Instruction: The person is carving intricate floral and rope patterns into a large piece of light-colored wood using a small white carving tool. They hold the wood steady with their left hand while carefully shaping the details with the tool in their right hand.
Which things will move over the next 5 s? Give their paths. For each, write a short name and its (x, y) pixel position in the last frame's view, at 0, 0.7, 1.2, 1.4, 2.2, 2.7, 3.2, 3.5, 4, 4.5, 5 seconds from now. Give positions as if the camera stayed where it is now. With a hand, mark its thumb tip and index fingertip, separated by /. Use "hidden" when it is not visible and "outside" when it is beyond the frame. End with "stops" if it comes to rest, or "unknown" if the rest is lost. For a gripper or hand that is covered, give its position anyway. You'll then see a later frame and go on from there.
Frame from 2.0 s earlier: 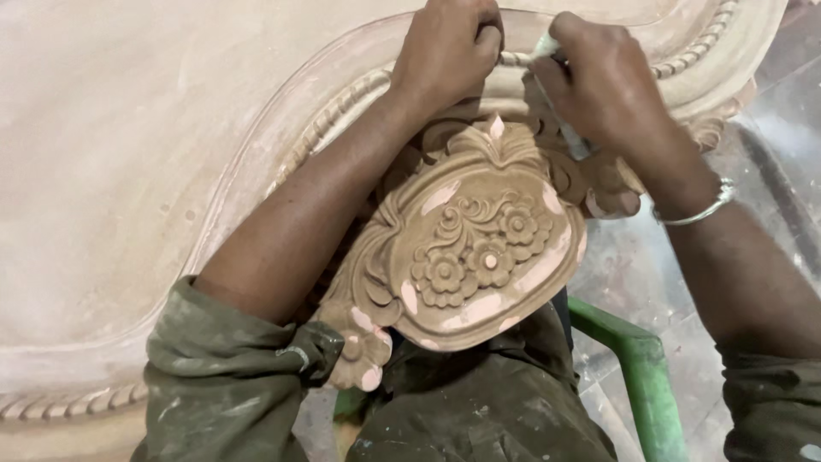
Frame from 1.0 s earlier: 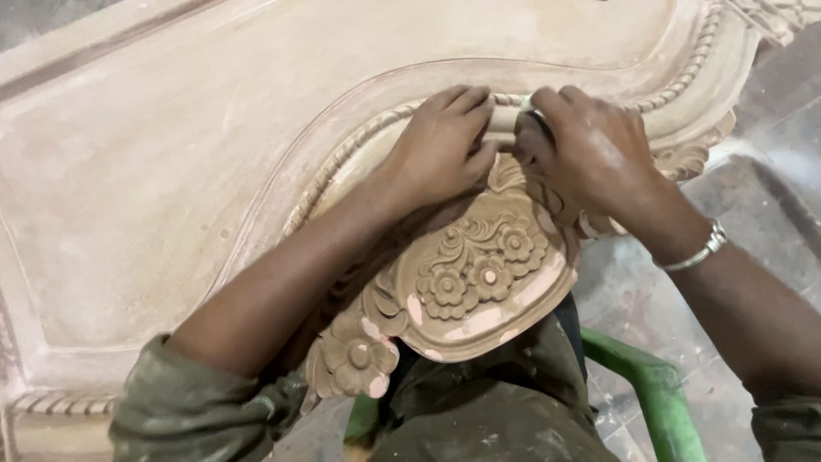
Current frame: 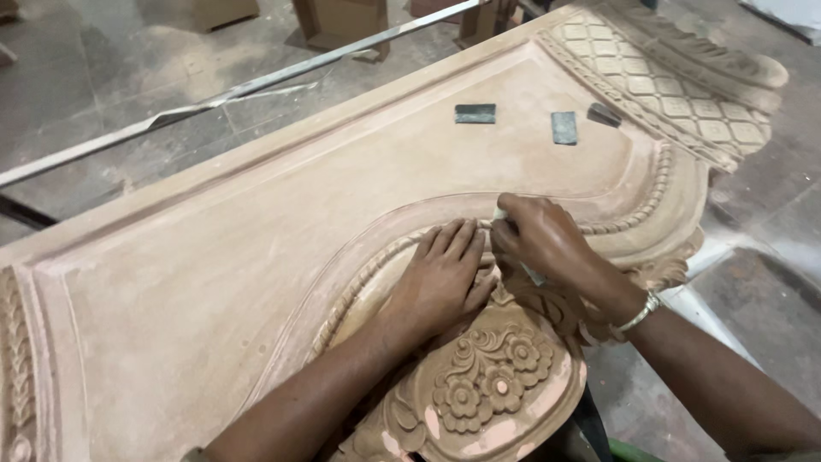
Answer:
folded grey sandpaper strip: (518, 257) (502, 240) (534, 257) (505, 239) (508, 230) (472, 233) (496, 220) (512, 238) (502, 247) (493, 256) (475, 244)
left hand: (493, 277)/(475, 232) (482, 272)/(469, 228) (479, 264)/(458, 221) (473, 260)/(451, 217) (467, 262)/(452, 224) (454, 241)/(448, 226) (437, 236)/(438, 226) (435, 234)/(437, 226) (421, 225)/(426, 213) (418, 258)/(413, 222) (427, 273)/(411, 236)
right hand: (495, 220)/(507, 222) (485, 205)/(497, 208) (487, 217)/(501, 223) (486, 211)/(500, 214) (479, 206)/(486, 206) (468, 211)/(486, 219) (470, 202)/(485, 213) (464, 223)/(486, 231) (454, 206)/(469, 219) (445, 218)/(460, 218) (437, 228)/(460, 221)

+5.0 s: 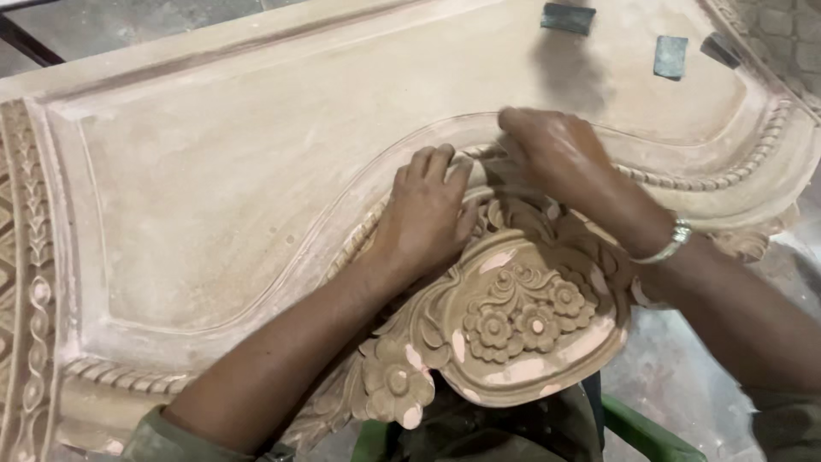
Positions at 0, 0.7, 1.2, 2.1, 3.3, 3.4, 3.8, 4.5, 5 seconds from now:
folded grey sandpaper strip: (535, 180) (511, 157) (531, 146) (488, 151) (516, 136) (519, 135) (513, 138) (467, 207) (651, 257)
left hand: (476, 203)/(464, 158) (481, 203)/(467, 160) (478, 206)/(462, 164) (458, 200)/(444, 139) (438, 185)/(425, 118) (437, 181)/(427, 125) (437, 181)/(429, 124) (431, 163)/(441, 151) (594, 283)/(587, 203)
right hand: (495, 154)/(523, 151) (494, 150)/(512, 149) (515, 153)/(538, 143) (480, 158)/(485, 159) (491, 167)/(506, 172) (480, 143)/(496, 147) (498, 151)/(511, 144) (489, 250)/(483, 216) (691, 259)/(685, 257)

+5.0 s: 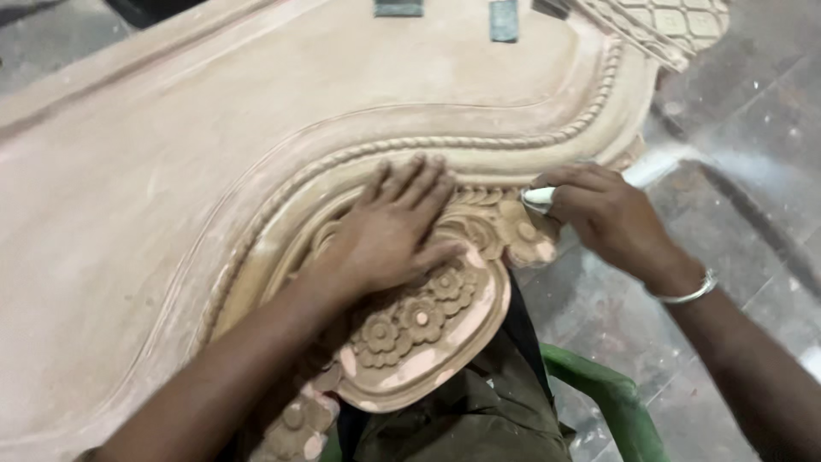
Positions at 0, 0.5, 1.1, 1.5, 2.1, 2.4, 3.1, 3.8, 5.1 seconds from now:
folded grey sandpaper strip: (534, 205) (615, 160) hidden hidden hidden hidden (614, 151) (611, 145) hidden
left hand: (471, 248)/(454, 169) (560, 243)/(547, 176) (549, 235)/(538, 183) (543, 231)/(536, 177) (567, 215)/(565, 169) (567, 207)/(568, 162) (570, 210)/(571, 168) (567, 208)/(570, 166) (610, 158)/(602, 147)
right hand: (569, 198)/(562, 198) (627, 169)/(622, 160) (604, 164)/(591, 167) (645, 147)/(648, 149) (625, 145)/(620, 146) (632, 135)/(621, 134) (638, 154)/(615, 145) (627, 154)/(619, 144) (655, 157)/(649, 143)

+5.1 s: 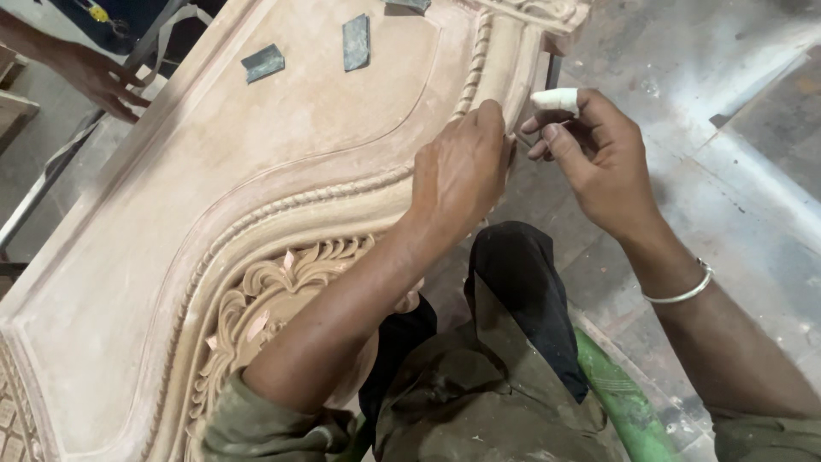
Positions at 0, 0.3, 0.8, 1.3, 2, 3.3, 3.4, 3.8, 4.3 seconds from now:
folded grey sandpaper strip: hidden hidden hidden hidden (462, 149) (409, 168) (414, 162) (427, 152) (436, 144)
left hand: (503, 144)/(485, 137) (501, 141)/(484, 135) (514, 120)/(498, 115) (438, 202)/(423, 195) (414, 164)/(422, 157) (401, 198)/(411, 144) (405, 189)/(415, 138) (380, 149)/(421, 122) (400, 159)/(415, 110)
right hand: (552, 132)/(543, 115) (560, 145)/(551, 118) (572, 158)/(561, 133) (569, 180)/(561, 164) (457, 187)/(455, 147) (429, 195)/(416, 148) (436, 189)/(423, 141) (461, 119)/(452, 77) (448, 138)/(429, 123)

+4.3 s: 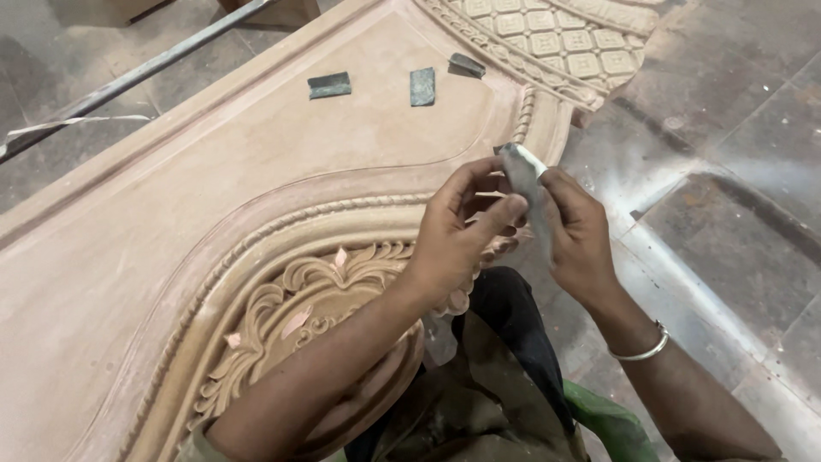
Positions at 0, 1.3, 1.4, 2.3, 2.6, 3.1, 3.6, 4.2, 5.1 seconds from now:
folded grey sandpaper strip: (529, 195) (543, 205) (543, 210) (558, 218) (534, 229) (532, 221) (560, 259) (595, 232) (555, 199)
left hand: (514, 200)/(511, 168) (513, 238)/(510, 208) (513, 253)/(514, 203) (503, 253)/(496, 190) (504, 254)/(496, 189) (502, 255)/(498, 192) (506, 255)/(501, 195) (508, 253)/(514, 200) (505, 254)/(503, 200)
right hand: (535, 193)/(516, 180) (563, 216)/(562, 206) (556, 217)/(555, 208) (553, 224)/(547, 210) (529, 231)/(525, 220) (550, 215)/(554, 211) (554, 253)/(553, 244) (578, 225)/(576, 216) (556, 219)/(550, 209)

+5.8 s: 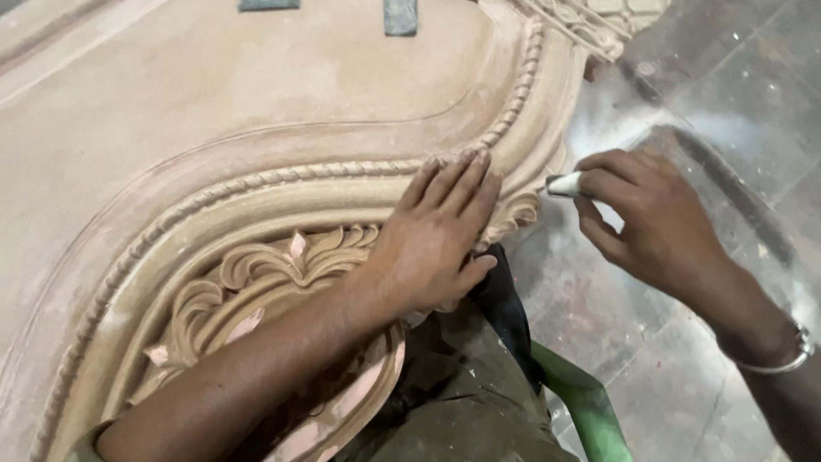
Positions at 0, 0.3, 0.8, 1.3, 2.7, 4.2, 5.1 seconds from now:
folded grey sandpaper strip: (571, 193) (561, 209) (528, 205) (545, 200) (522, 201) (528, 229) (572, 195)
left hand: (490, 260)/(489, 168) (488, 254)/(487, 178) (491, 261)/(485, 159) (494, 257)/(475, 151) (492, 249)/(484, 154) (495, 247)/(487, 155) (492, 245)/(493, 180)
right hand: (562, 207)/(561, 194) (548, 210)/(548, 198) (524, 210)/(520, 205) (544, 208)/(549, 198) (527, 198)/(542, 202) (530, 215)/(533, 207) (559, 199)/(578, 193)

